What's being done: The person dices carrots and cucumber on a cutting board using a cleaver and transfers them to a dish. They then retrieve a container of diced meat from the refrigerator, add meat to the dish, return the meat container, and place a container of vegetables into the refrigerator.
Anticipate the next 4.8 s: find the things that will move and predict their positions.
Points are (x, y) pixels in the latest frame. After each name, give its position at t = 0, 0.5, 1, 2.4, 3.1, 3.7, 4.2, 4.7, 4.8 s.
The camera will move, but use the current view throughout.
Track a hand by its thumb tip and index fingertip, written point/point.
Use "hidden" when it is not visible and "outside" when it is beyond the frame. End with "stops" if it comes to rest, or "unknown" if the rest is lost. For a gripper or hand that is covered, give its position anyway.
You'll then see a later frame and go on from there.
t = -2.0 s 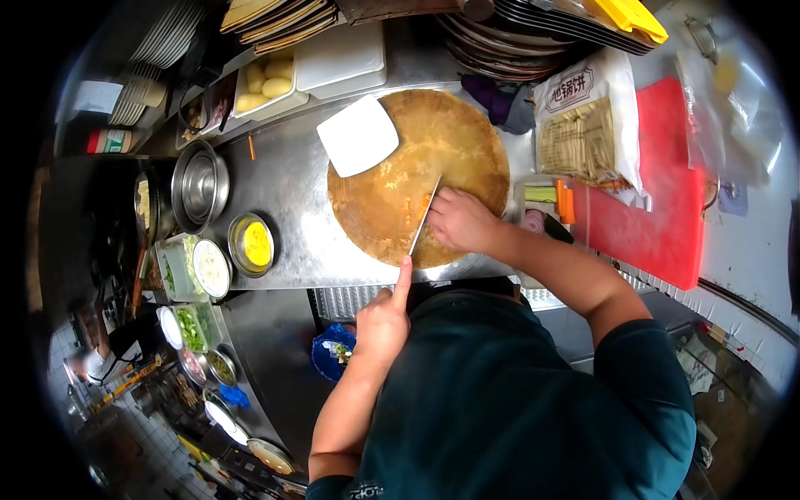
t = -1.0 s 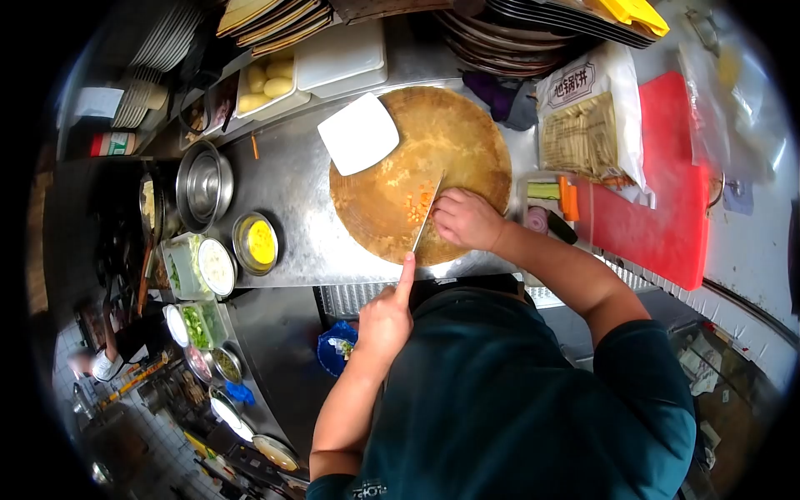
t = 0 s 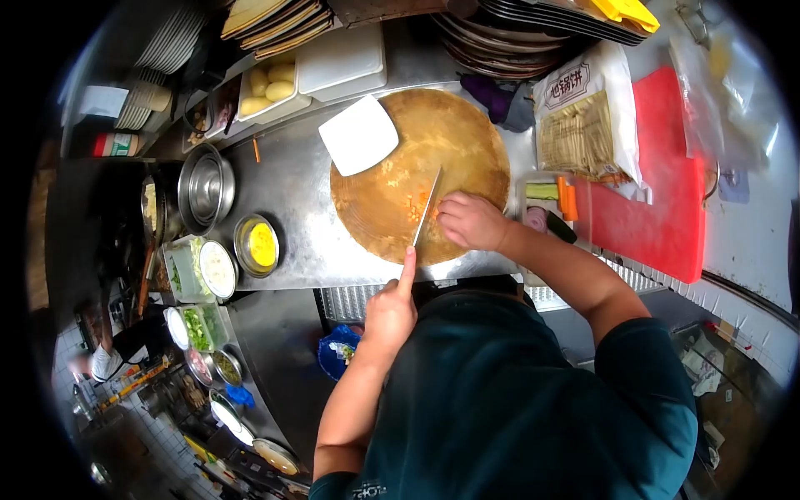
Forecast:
steel cleaver: (426, 209) (436, 212) (437, 213) (435, 207) (441, 203) (420, 204) (419, 242) (379, 253) (362, 257)
left hand: (400, 295)/(406, 246) (407, 301)/(416, 251) (407, 303)/(415, 254) (412, 295)/(414, 245) (418, 290)/(420, 239) (410, 286)/(397, 244) (400, 296)/(411, 261) (352, 330)/(348, 297) (358, 320)/(337, 290)
right hand: (448, 229)/(444, 221) (449, 228)/(447, 222) (455, 224)/(453, 219) (458, 214)/(459, 211) (458, 216)/(456, 213) (460, 211)/(460, 206) (432, 259)/(420, 225) (443, 224)/(436, 181) (440, 224)/(433, 180)

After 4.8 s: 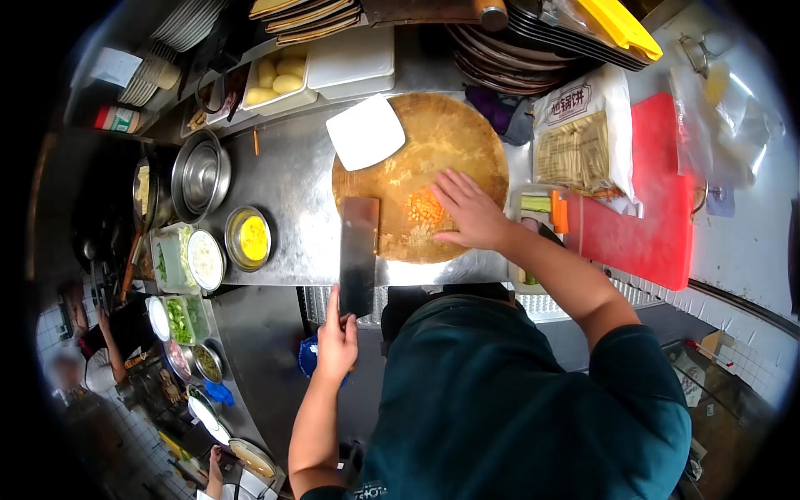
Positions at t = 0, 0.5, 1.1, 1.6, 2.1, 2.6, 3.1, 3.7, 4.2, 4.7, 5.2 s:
steel cleaver: (359, 255) (408, 231) (389, 212) (338, 165) (337, 160) (337, 156) (327, 162) (302, 211) (321, 225) (398, 222) (419, 218)
bunch of diced carrot: (426, 209) hidden hidden (345, 136) (353, 145) (358, 144) (373, 136) stops
cucumber section: (535, 203) (535, 203) (535, 203) (535, 203) (535, 203) (535, 203) (535, 203) (535, 203) (535, 203) (525, 208) (492, 208)
left hand: (351, 319)/(332, 286) (408, 283)/(386, 249) (390, 270)/(364, 231) (347, 217)/(316, 186) (344, 215)/(314, 181) (344, 215)/(312, 179) (338, 218)/(304, 184) (310, 249)/(304, 240) (324, 269)/(319, 262) (385, 291)/(377, 274) (395, 280)/(390, 264)
right hand: (439, 227)/(435, 183) (406, 206)/(419, 173) (382, 181)/(382, 151) (350, 131)/(346, 121) (353, 128)/(349, 120) (352, 144)/(353, 139) (363, 148)/(356, 133) (473, 175)/(471, 147) (549, 216)/(544, 204) (537, 209)/(534, 201) (496, 216)/(496, 194)

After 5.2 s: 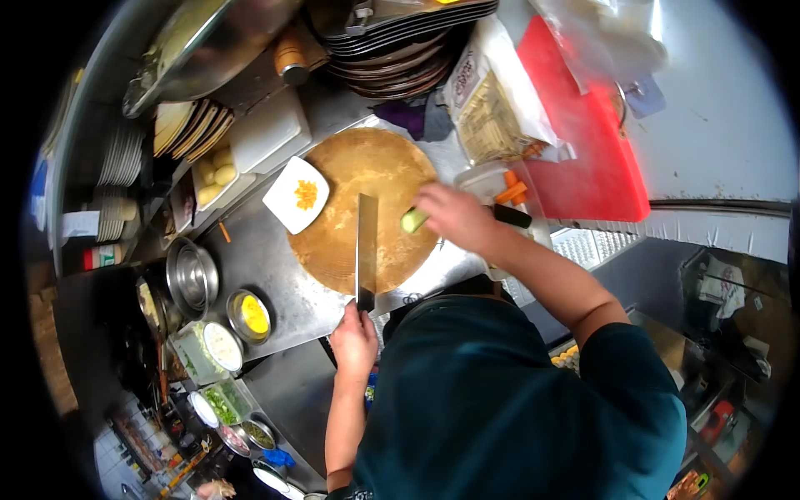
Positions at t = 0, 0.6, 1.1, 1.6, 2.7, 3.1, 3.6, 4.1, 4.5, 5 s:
steel cleaver: (365, 251) (368, 243) (381, 258) (383, 255) (386, 227) (387, 225) (345, 246) (368, 243) (365, 259) (351, 254)
cucumber section: (415, 219) (380, 241) (379, 238) (381, 237) (385, 235) (390, 239) (486, 196) stops
left hand: (364, 313)/(356, 301) (359, 327)/(355, 285) (362, 342)/(365, 295) (362, 342)/(363, 298) (370, 318)/(367, 263) (369, 305)/(370, 261) (350, 321)/(334, 286) (360, 327)/(356, 285) (357, 331)/(358, 286) (350, 319)/(331, 284)
right hand: (429, 222)/(417, 203) (404, 254)/(386, 246) (402, 253)/(387, 246) (399, 253)/(386, 245) (400, 253)/(388, 245) (403, 253)/(391, 247) (494, 210)/(486, 200) (398, 244)/(385, 238) (387, 244)/(380, 240) (388, 241)/(381, 236)

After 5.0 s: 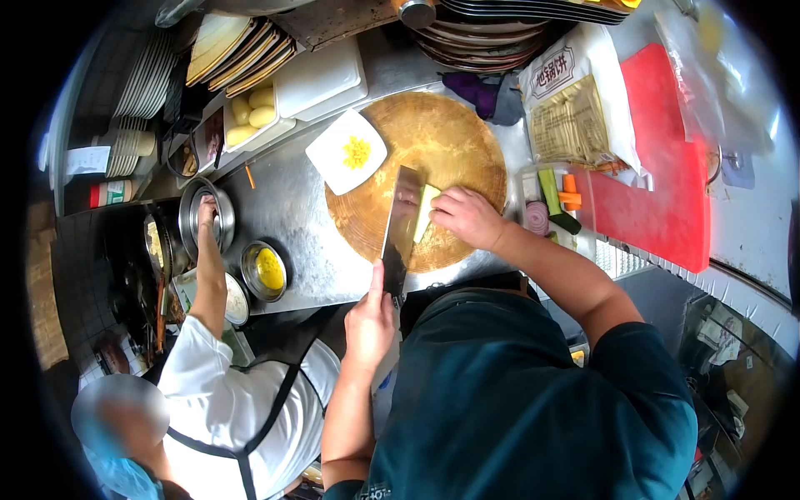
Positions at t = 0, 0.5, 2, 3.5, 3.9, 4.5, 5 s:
steel cleaver: (401, 230) (396, 226) (366, 228) (415, 217) (417, 214) (420, 199) (425, 195)
lengthwise cucumber slice: (425, 212) (425, 213) (420, 221) (443, 196) stops
left hand: (388, 300)/(374, 260) (379, 287)/(364, 245) (359, 298)/(338, 266) (410, 280)/(388, 243) (412, 277)/(392, 241) (416, 260)/(393, 223) (420, 257)/(399, 217)
right hand: (443, 223)/(437, 216) (440, 224)/(434, 217) (423, 205)/(417, 201) (447, 209)/(450, 201) (447, 210)/(450, 201) (449, 209)/(450, 201) (443, 216)/(451, 203)

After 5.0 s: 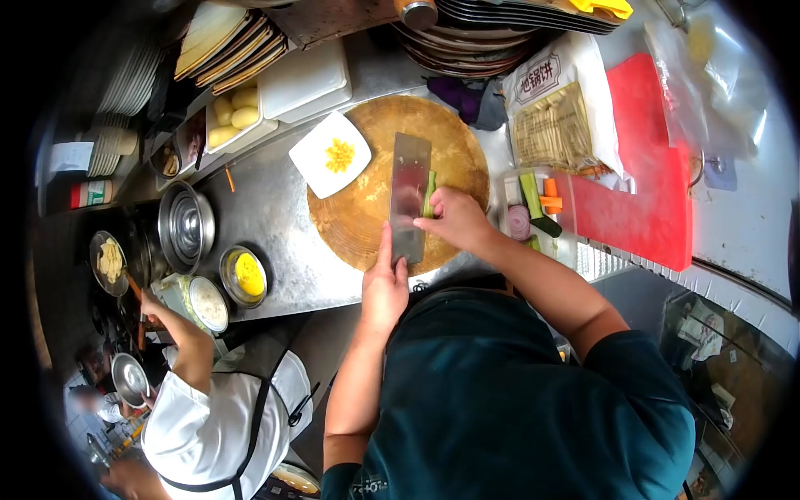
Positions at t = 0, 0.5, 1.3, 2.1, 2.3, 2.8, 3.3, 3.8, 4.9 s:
steel cleaver: (409, 199) (386, 223) (375, 232) (414, 236) (413, 236) (415, 209) (422, 218) (422, 208) (426, 208)
lengthwise cucumber slice: (429, 196) (424, 200) hidden (411, 212) (412, 209) stops
pale cucumber core strip: hidden (439, 198) hidden (273, 208) stops
left hand: (404, 262)/(383, 221) (380, 293)/(363, 256) (377, 309)/(364, 267) (397, 310)/(406, 262) (395, 312)/(405, 263) (391, 297)/(398, 249) (397, 301)/(405, 251) (400, 299)/(406, 249) (407, 300)/(411, 248)
right hand: (426, 220)/(435, 207) (437, 211)/(441, 201) (367, 209)/(350, 194) (428, 232)/(419, 226) (429, 232)/(419, 224) (430, 232)/(421, 222) (432, 233)/(421, 223) (434, 235)/(422, 223) (436, 234)/(432, 228)

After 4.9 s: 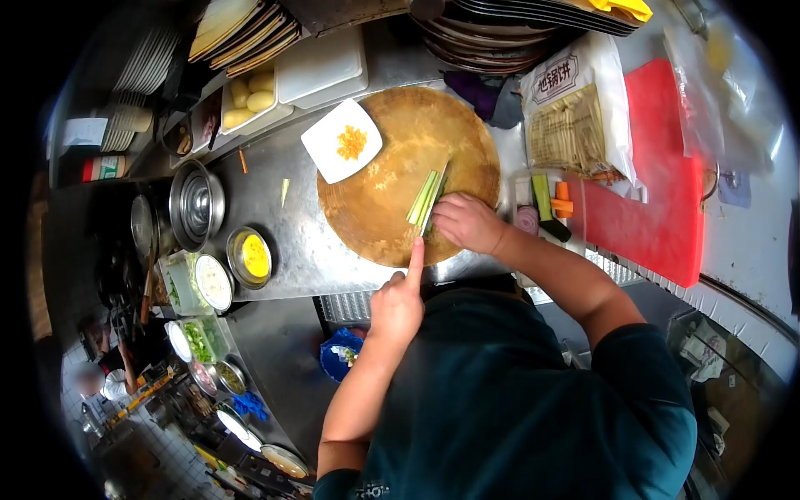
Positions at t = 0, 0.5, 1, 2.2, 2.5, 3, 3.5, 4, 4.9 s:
steel cleaver: (434, 201) (432, 201) (441, 205) (408, 214) (394, 204) (364, 226) (396, 215) (408, 216) (410, 217)
lengthwise cucumber slice: (425, 200) (427, 200) (420, 207) (418, 209) (417, 220) (416, 207) (412, 209) stops
left hand: (407, 292)/(415, 240) (406, 291)/(412, 240) (411, 293)/(416, 244) (389, 296)/(385, 253) (384, 285)/(375, 242) (366, 297)/(344, 260) (379, 304)/(379, 260) (385, 305)/(390, 259) (387, 305)/(393, 258)
right hand: (442, 228)/(438, 221) (443, 228)/(440, 223) (463, 210)/(455, 204) (450, 147)/(445, 141) (435, 218)/(416, 214) (432, 217)/(429, 210) (422, 223)/(422, 217) (419, 221)/(422, 219) (422, 225)/(424, 223)

